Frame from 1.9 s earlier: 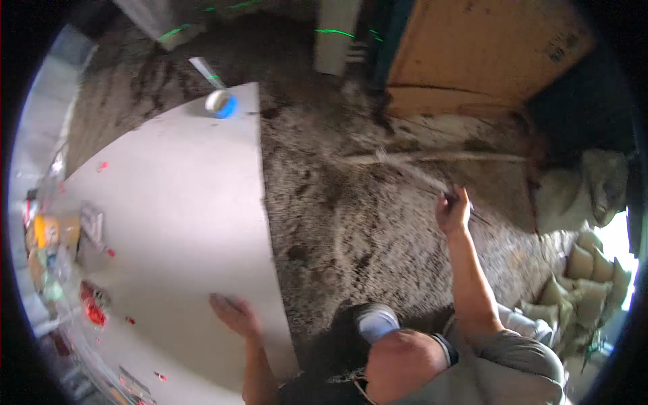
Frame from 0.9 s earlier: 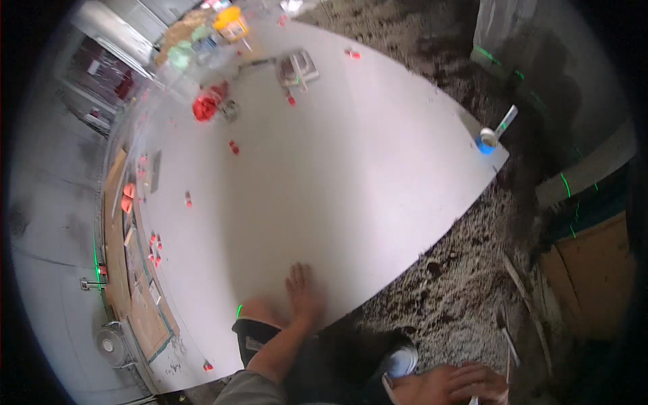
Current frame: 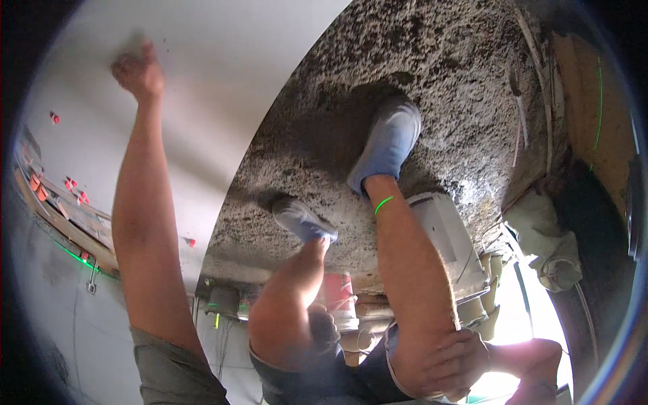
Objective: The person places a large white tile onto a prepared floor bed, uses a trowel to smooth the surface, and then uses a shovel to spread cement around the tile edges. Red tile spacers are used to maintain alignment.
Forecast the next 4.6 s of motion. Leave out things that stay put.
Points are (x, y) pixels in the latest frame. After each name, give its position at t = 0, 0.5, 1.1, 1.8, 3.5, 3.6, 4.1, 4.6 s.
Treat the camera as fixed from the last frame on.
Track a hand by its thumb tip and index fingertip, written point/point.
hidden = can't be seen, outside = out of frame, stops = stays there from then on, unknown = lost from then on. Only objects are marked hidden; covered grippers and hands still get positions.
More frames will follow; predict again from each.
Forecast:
left hand: (153, 48)/(133, 51) (426, 255)/(418, 237) (355, 355)/(352, 348) (369, 337)/(373, 326) (265, 379)/(259, 369) (257, 380)/(255, 369) (233, 371)/(226, 357) (202, 353)/(195, 347)
right hand: (427, 382)/(421, 378) (417, 336)/(413, 330) (403, 398)/(422, 370) outside (332, 353)/(327, 355) (343, 361)/(339, 362) (362, 377)/(358, 376) (440, 363)/(436, 363)

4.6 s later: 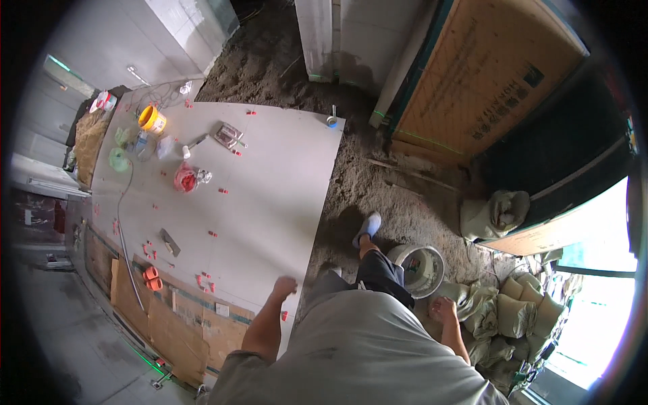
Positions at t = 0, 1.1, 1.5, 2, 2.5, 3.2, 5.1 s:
left hand: (293, 291)/(291, 289) (293, 216)/(295, 216) (231, 129)/(234, 134) (235, 124)/(238, 126) (233, 43)/(235, 45) (251, 37)/(251, 40) (270, 16)/(267, 17)
right hand: (435, 298)/(433, 300) (352, 92)/(357, 99) (341, 73)/(342, 78) (321, 68)/(323, 70) (321, 45)/(319, 48) (329, 6)/(328, 10) outside

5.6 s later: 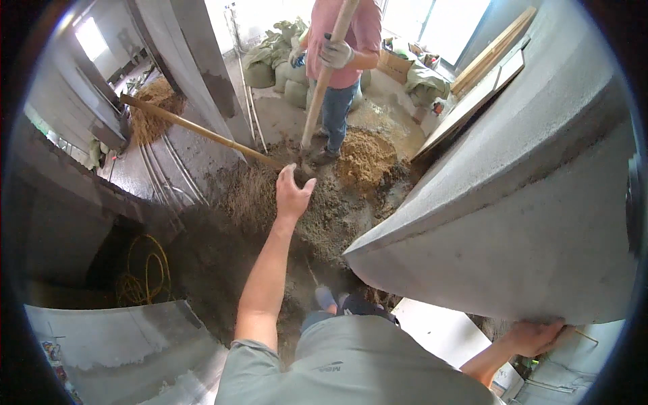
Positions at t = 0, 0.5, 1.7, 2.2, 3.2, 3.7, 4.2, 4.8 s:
shovel with long pale wooden handle: (322, 81) (326, 102) (390, 272) (438, 314) (534, 396) (514, 404) (536, 346) (549, 339)
left hand: (311, 181)/(295, 168) (339, 135)/(315, 124) (350, 299)/(343, 295) (388, 326)/(385, 318) (406, 297)/(406, 289) (427, 284)/(422, 279) (455, 257)/(451, 256) (498, 237)/(496, 237)
right hand: (553, 315)/(569, 318) (551, 303)/(570, 302) (558, 328)/(577, 307) (473, 372)/(498, 327) outside outside (538, 393)/(534, 390) (534, 364)/(529, 364)

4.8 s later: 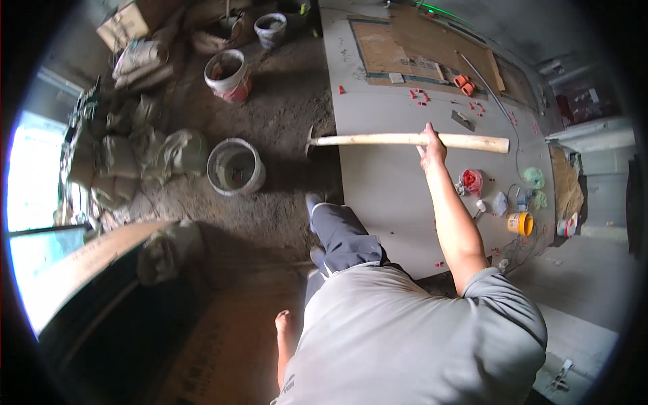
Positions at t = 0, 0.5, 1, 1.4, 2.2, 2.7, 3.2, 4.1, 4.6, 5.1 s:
shovel with long pale wooden handle: (395, 140) (402, 81) (372, 21) outside outside outside (296, 25) (308, 24) (312, 39) (312, 66)
left hand: (290, 313)/(290, 312) (232, 184)/(234, 185) (262, 90)/(263, 91) (285, 47)/(282, 49) (339, 46)/(338, 47) (345, 40)/(345, 39) (293, 43)/(294, 38) (304, 23)/(307, 24) (311, 51)/(313, 49) (314, 85)/(316, 83)
right hand: (428, 125)/(425, 130) (456, 81)/(459, 81) (449, 28)/(447, 34) outside outside outside outside outside outside outside/(315, 3)

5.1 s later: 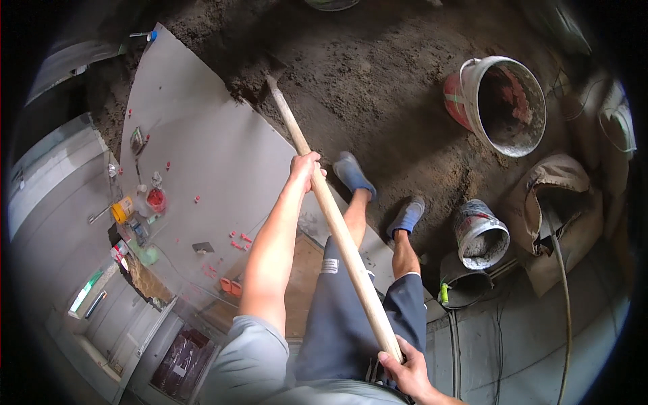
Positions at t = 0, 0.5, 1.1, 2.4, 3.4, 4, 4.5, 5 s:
shovel with long pale wooden handle: (318, 182) (255, 121) (250, 69) (186, 52) (246, 50) (329, 69) (241, 38) (278, 55)
left hand: (318, 155)/(317, 161) (266, 99)/(266, 102) (268, 59)/(268, 64) (223, 32)/(224, 38) (286, 50)/(284, 55) (356, 74)/(353, 79) (261, 36)/(259, 40) (295, 59)/(292, 65)
right hand: (379, 355)/(383, 341) (303, 308)/(317, 289) (314, 221)/(355, 216) (173, 34)/(196, 12) (284, 266)/(504, 206) outside/(557, 374) (332, 141)/(355, 132) (439, 252)/(471, 220)

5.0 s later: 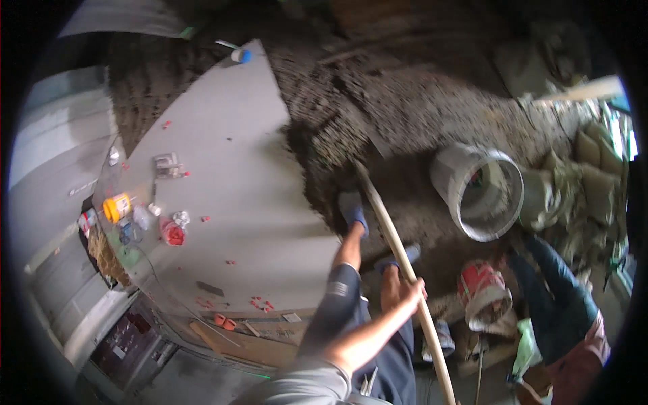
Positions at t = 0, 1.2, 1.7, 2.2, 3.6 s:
shovel with long pale wooden handle: (397, 248) (334, 246) (406, 311) (388, 322) (347, 218)
left hand: (415, 278)/(412, 284) (370, 265)/(370, 268) (415, 314)/(412, 317) (397, 329)/(395, 332) (355, 210)/(352, 214)
right hand: (448, 395)/(455, 390) (447, 386)/(456, 369) outside outside (387, 362)/(390, 356)

